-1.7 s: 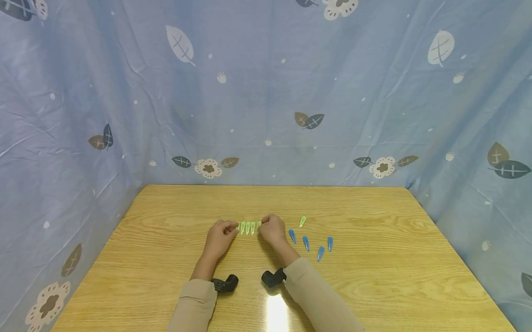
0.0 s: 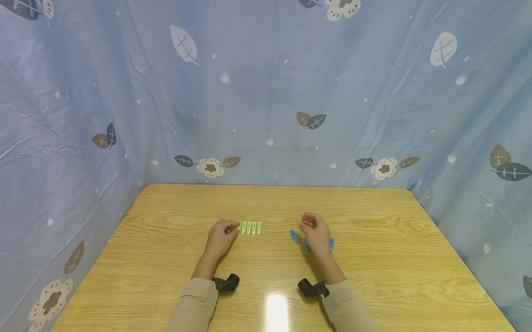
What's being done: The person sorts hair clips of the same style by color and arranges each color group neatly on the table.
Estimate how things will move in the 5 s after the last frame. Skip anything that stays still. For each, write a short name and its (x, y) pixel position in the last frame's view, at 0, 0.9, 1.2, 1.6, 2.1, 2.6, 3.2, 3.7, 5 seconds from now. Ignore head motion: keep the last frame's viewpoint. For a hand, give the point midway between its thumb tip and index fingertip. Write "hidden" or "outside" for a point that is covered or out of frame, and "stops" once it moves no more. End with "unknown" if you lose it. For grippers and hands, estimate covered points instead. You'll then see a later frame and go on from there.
light green hair clip: hidden (304, 219) (304, 219) (305, 218) (299, 218) (280, 221) (264, 225) stops
right hand: (303, 220) (307, 222) (308, 221) (308, 220) (302, 219) (283, 221) (267, 226) (267, 226) (274, 225)

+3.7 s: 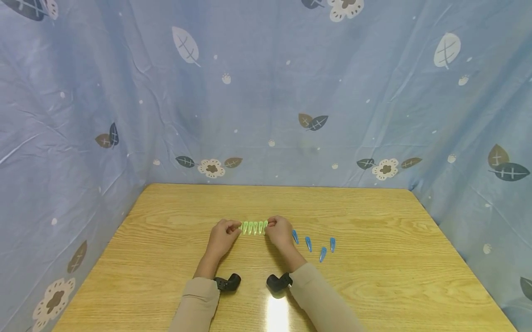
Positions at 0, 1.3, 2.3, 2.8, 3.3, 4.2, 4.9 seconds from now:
blue hair clip: (295, 237) (295, 237) (295, 237) (295, 236) (295, 234) (295, 233) (284, 231)
left hand: (241, 229) (242, 225) (290, 234) (298, 236) (299, 234) (297, 234) (286, 232)
right hand: (268, 227) (276, 225) (335, 235) (339, 242) stops

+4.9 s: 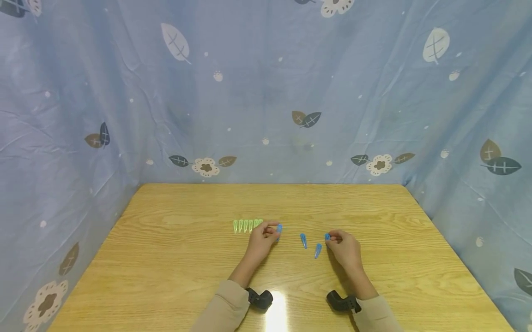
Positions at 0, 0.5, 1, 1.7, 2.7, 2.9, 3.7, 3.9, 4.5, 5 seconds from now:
blue hair clip: (279, 229) (253, 240) (237, 242) (232, 243) stops
blue hair clip: (327, 238) (329, 240) (329, 239) (329, 239) (299, 238) (278, 240) (243, 244) (240, 243) stops
left hand: (282, 230) (254, 240) (238, 243) (232, 242) stops
right hand: (330, 240) (332, 241) (332, 242) (332, 241) (301, 238) (279, 240) (244, 243) stops

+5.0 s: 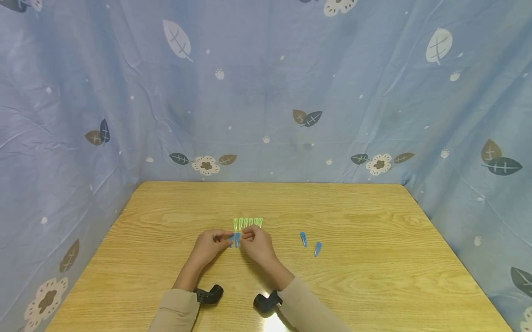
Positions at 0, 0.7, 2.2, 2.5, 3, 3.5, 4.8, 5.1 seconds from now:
blue hair clip: (318, 248) (318, 248) (317, 244) (316, 244) (312, 239) (297, 236) (248, 239) (245, 239)
right hand: (242, 238) (282, 237) (320, 246) (319, 245) (314, 238) (299, 236) (249, 239) (246, 238)

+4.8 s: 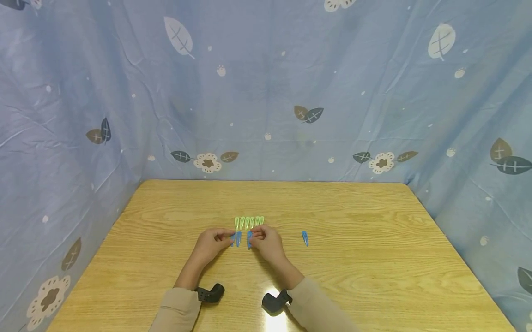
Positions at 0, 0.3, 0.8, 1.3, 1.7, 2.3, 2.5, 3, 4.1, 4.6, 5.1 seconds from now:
blue hair clip: (305, 238) (305, 238) (305, 238) (305, 238) (305, 238) (305, 238) (305, 238) (305, 238) (301, 232) (291, 233) (274, 235)
right hand: (251, 238) (248, 238) (247, 238) (246, 237) (252, 236) (289, 233) (303, 232) (310, 236) (303, 234) (293, 233) (276, 235)

